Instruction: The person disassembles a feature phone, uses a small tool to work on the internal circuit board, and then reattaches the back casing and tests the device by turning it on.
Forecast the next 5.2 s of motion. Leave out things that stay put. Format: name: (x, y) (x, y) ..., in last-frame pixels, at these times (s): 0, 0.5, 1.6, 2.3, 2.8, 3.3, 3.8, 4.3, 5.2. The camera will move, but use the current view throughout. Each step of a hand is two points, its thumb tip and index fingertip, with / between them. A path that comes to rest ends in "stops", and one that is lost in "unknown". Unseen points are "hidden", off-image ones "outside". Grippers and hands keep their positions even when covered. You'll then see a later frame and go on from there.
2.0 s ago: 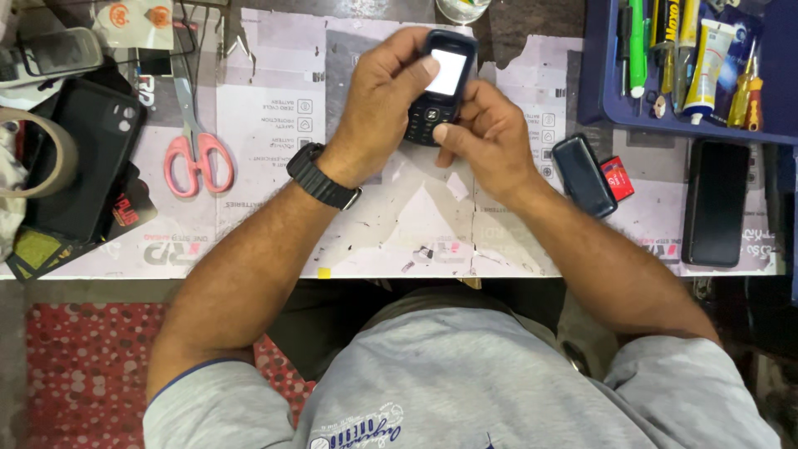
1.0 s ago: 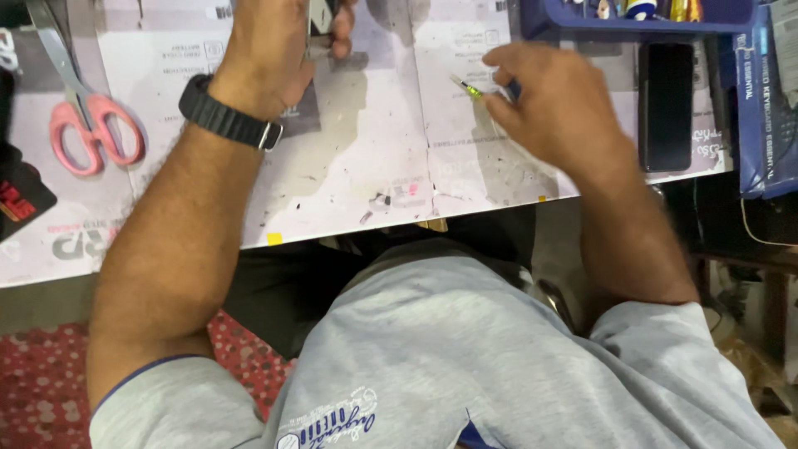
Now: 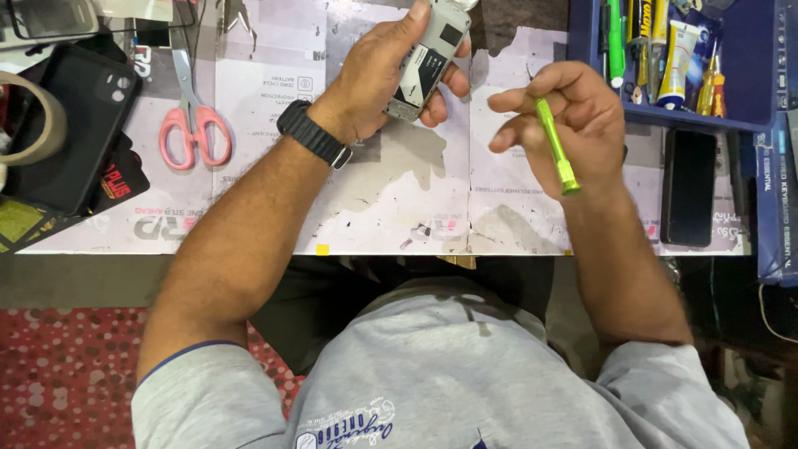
feature phone: (428, 60) (429, 65) (429, 77) (421, 83) (421, 78) (419, 81) (420, 85) (417, 90) (423, 68)
green precision screwdriver: (554, 137) (534, 52) (507, 69) (496, 54) (470, 78) (514, 62) (475, 80) (462, 83) (518, 157)
black and white phone battery: (420, 76) (423, 80) (421, 89) (414, 100) (415, 94) (439, 75) (418, 94) (414, 98) (414, 90)
left hand: (414, 2)/(461, 51) outside/(463, 57) (426, 24)/(456, 84) (437, 48)/(448, 93) (438, 47)/(448, 85) (419, 28)/(444, 79) (422, 30)/(446, 84) (432, 51)/(441, 85) (443, 68)/(449, 67)
right hand: (535, 123)/(530, 89) (481, 70)/(498, 49) (473, 75)/(480, 60) (479, 56)/(477, 55) (431, 94)/(442, 78) (452, 79)/(471, 68) (430, 94)/(443, 79) (423, 92)/(452, 82) (513, 159)/(522, 154)

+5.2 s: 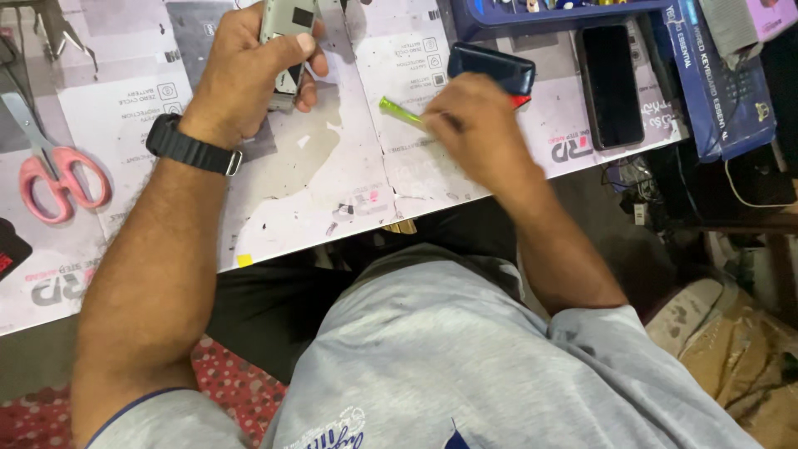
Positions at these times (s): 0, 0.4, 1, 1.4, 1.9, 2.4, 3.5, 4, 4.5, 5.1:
feature phone: (287, 47) (287, 50) (278, 47) (252, 24) (286, 58) (283, 56) (284, 29) (286, 31) (268, 27) (277, 18)
dark blue phone back cover: (491, 69) (493, 67) (413, 69) (331, 41) (275, 56) (272, 57) (267, 33) (270, 35) (251, 27) (260, 22)
green precision screwdriver: (414, 118) (454, 81) stops
black and white phone battery: (287, 75) (287, 79) (276, 73) (253, 43) hidden hidden hidden hidden hidden hidden
left hand: (306, 42)/(317, 38) (309, 45)/(320, 40) (289, 31)/(311, 33) (284, 36)/(293, 13) outside/(318, 36) (273, 22)/(313, 37) (270, 26)/(272, 16) (264, 21)/(269, 13) outside (266, 19)/outside
right hand: (425, 119)/(432, 110) (513, 105)/(507, 75) (467, 78)/(435, 49) (372, 66)/(369, 1) (302, 32)/outside (320, 48)/outside (315, 56)/(318, 42) (313, 61)/(318, 40) (300, 87)/(279, 22) (332, 22)/outside

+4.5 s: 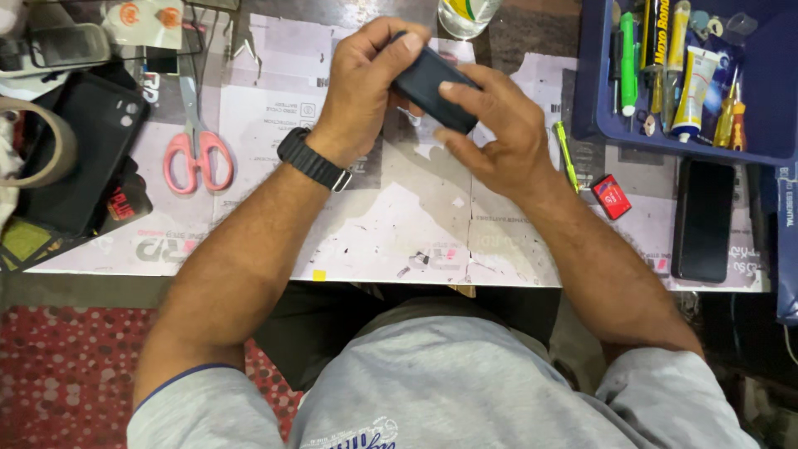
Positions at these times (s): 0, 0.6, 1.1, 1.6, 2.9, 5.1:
feature phone: (435, 85) (442, 80) (453, 95) (485, 83) (526, 120) hidden
dark blue phone back cover: (435, 86) (441, 83) (453, 99) (485, 84) (530, 120) hidden
wooden drawer: hidden hidden hidden hidden (332, 247) (310, 308)
left hand: (417, 38)/(428, 43) (439, 79)/(443, 65) (446, 97)/(438, 86) (338, 180)/(320, 227) (271, 262)/(272, 255) (287, 333)/(215, 314)
right hand: (437, 135)/(451, 86) (486, 93)/(467, 68) (448, 119)/(451, 83) (463, 107)/(472, 83) (545, 78)/(520, 113) unknown

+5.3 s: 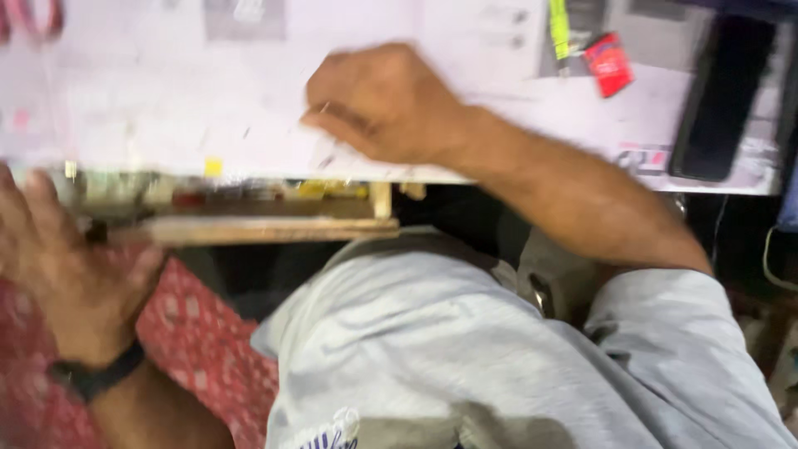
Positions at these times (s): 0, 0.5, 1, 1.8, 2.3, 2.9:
green precision screwdriver: (559, 27) (559, 27) (559, 27) (559, 27) (533, 30) (659, 89)
wooden drawer: (224, 224) (225, 227) (223, 194) hidden hidden hidden
left hand: (161, 233)/(45, 189) (160, 235)/(50, 195) (152, 188)/(59, 191) (231, 93)/(227, 89) (234, 86)/(223, 77) (235, 89)/(222, 86)
right hand: (314, 118)/(327, 107) (289, 133)/(306, 116) (367, 92)/(379, 57) (561, 26)/(581, 2) (548, 46)/(553, 13) (664, 98)/(663, 83)

